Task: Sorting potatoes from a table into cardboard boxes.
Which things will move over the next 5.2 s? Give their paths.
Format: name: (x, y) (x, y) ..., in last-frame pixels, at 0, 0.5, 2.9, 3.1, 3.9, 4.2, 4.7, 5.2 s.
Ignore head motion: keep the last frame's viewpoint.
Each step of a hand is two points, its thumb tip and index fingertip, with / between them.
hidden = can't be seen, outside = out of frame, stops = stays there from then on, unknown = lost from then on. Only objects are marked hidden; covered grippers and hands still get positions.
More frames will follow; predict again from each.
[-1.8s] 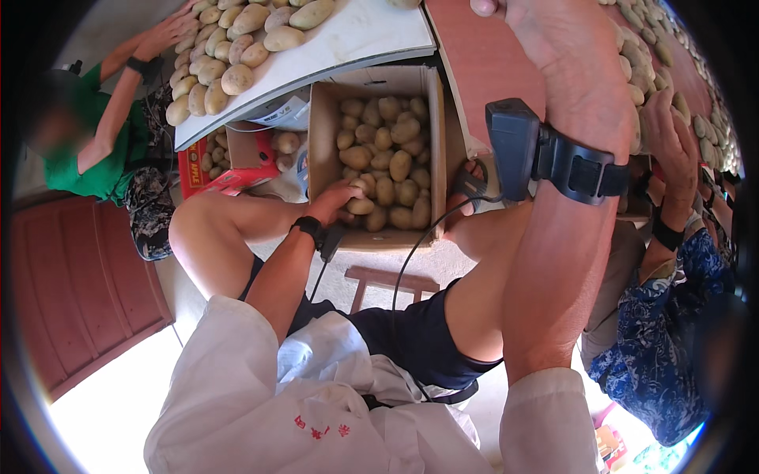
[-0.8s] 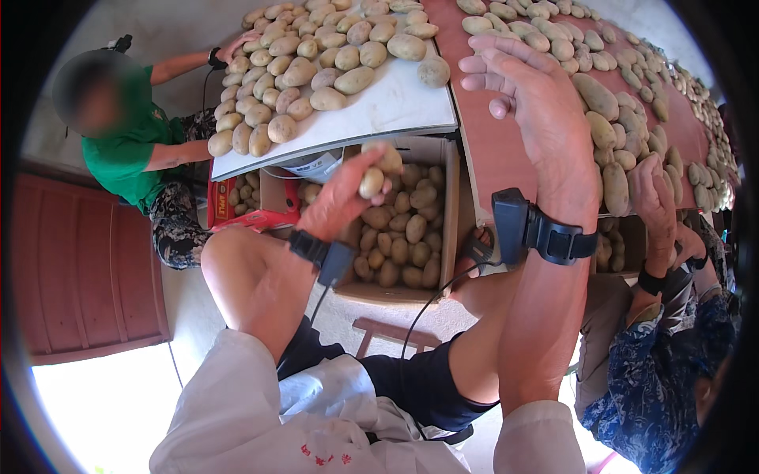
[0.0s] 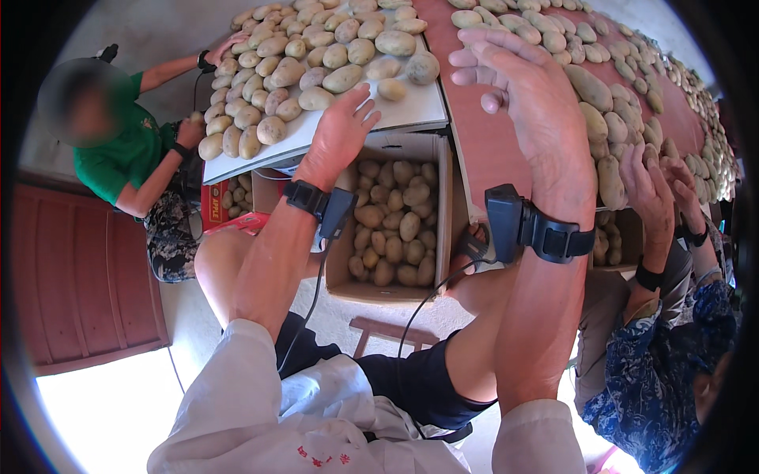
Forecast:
small yellow potato: (391, 89) (400, 108) (410, 93) stops
round greenish potato: hidden hidden hidden hidden (373, 99) (383, 70) stops
left hand: (353, 91)/(369, 85) (410, 104)/(389, 88) (418, 260)/(428, 249) (408, 259)/(414, 236) (388, 121)/(375, 86) (391, 104)/(380, 84) (374, 108)/(365, 93) (417, 266)/(417, 254)

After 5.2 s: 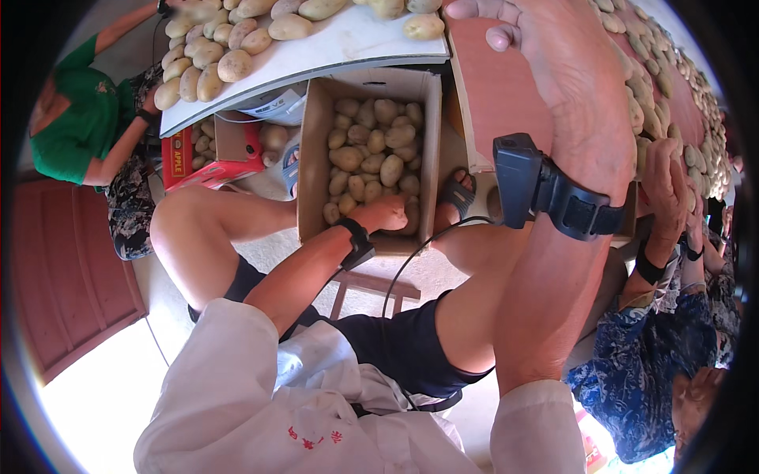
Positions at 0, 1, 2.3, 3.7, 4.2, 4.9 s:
long pinkish potato: hidden (394, 73) (391, 33) stops
tan oval potato: hidden hidden hidden hidden (377, 195) (306, 66)
left hand: (403, 214)/(403, 201) (390, 83)/(387, 59) (387, 60)/(362, 35) (379, 199)/(367, 181) (381, 186)/(376, 182) (299, 33)/(321, 48)
right hand: outside outside outside outside outside (313, 49)/(331, 15)

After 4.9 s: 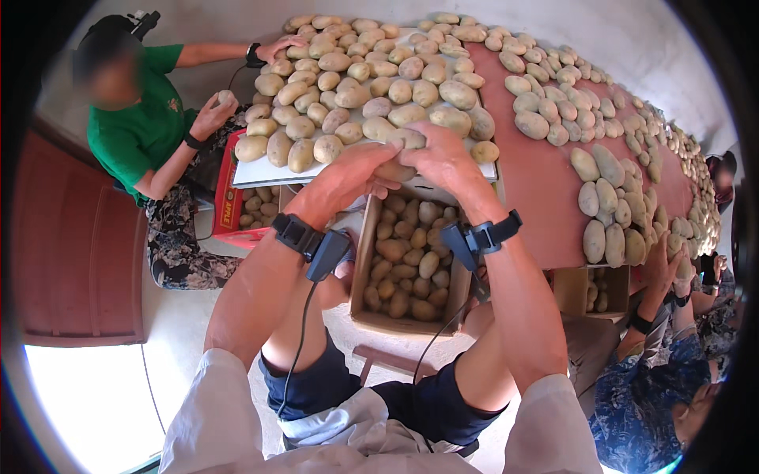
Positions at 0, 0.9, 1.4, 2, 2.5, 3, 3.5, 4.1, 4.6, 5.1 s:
tan oval potato: (394, 171) (375, 152) (369, 145) hidden hidden hidden (372, 126) (367, 149) (367, 148) (395, 149)
brownish yellow potato: (406, 139) (426, 138) stops
round yellow potato: hidden hidden hidden hidden hidden hidden hidden (412, 243) (396, 170) hidden
long pale potato: hidden hidden hidden hidden hidden hidden hidden (428, 264) (413, 204) (428, 193)
left hand: (397, 143)/(404, 158) (379, 172)/(375, 150) (366, 154)/(355, 138) (410, 130)/(396, 114) (400, 138)/(391, 126) (396, 142)/(390, 133) (364, 131)/(359, 131) (358, 137)/(352, 137) (358, 142)/(357, 143) (392, 165)/(391, 156)
right hand: (401, 158)/(412, 128) (433, 148)/(432, 140) (432, 180)/(430, 174) (445, 236)/(444, 230) (431, 243)/(420, 229) (431, 244)/(423, 231) (432, 245)/(424, 235) (410, 255)/(419, 235) (407, 171)/(400, 185) (425, 164)/(414, 172)

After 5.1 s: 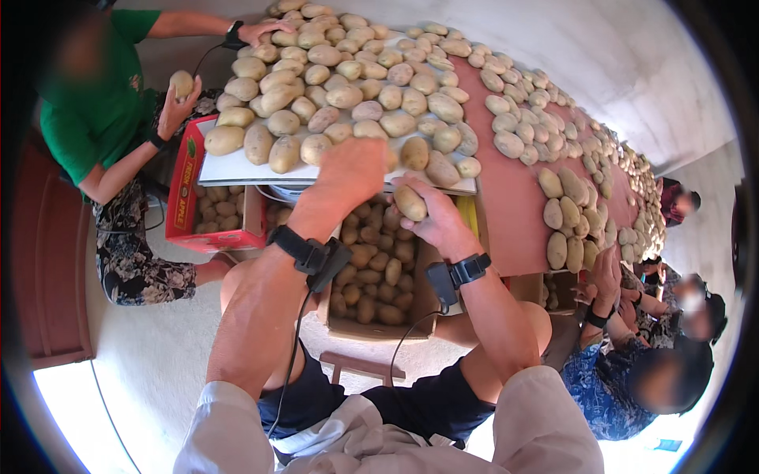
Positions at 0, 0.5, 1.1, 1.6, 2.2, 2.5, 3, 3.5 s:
round yellow potato: hidden hidden hidden hidden hidden (358, 154) (370, 165) (370, 165)
long pale potato: (410, 203) (420, 249) (438, 257) (422, 270) (425, 68) hidden hidden hidden
left hand: (378, 172)/(375, 163) (382, 167)/(384, 147) (380, 164)/(378, 141) (376, 157)/(366, 136) (361, 147)/(349, 133) (352, 136)/(340, 129) (362, 198)/(357, 185) (365, 336)/(364, 321)
right hand: (410, 174)/(397, 181) (419, 221)/(406, 231) (442, 235)/(429, 235) (421, 251)/(413, 249) (473, 79)/(458, 75) (470, 169)/(460, 157) (560, 298)/(549, 278) (495, 358)/(487, 350)

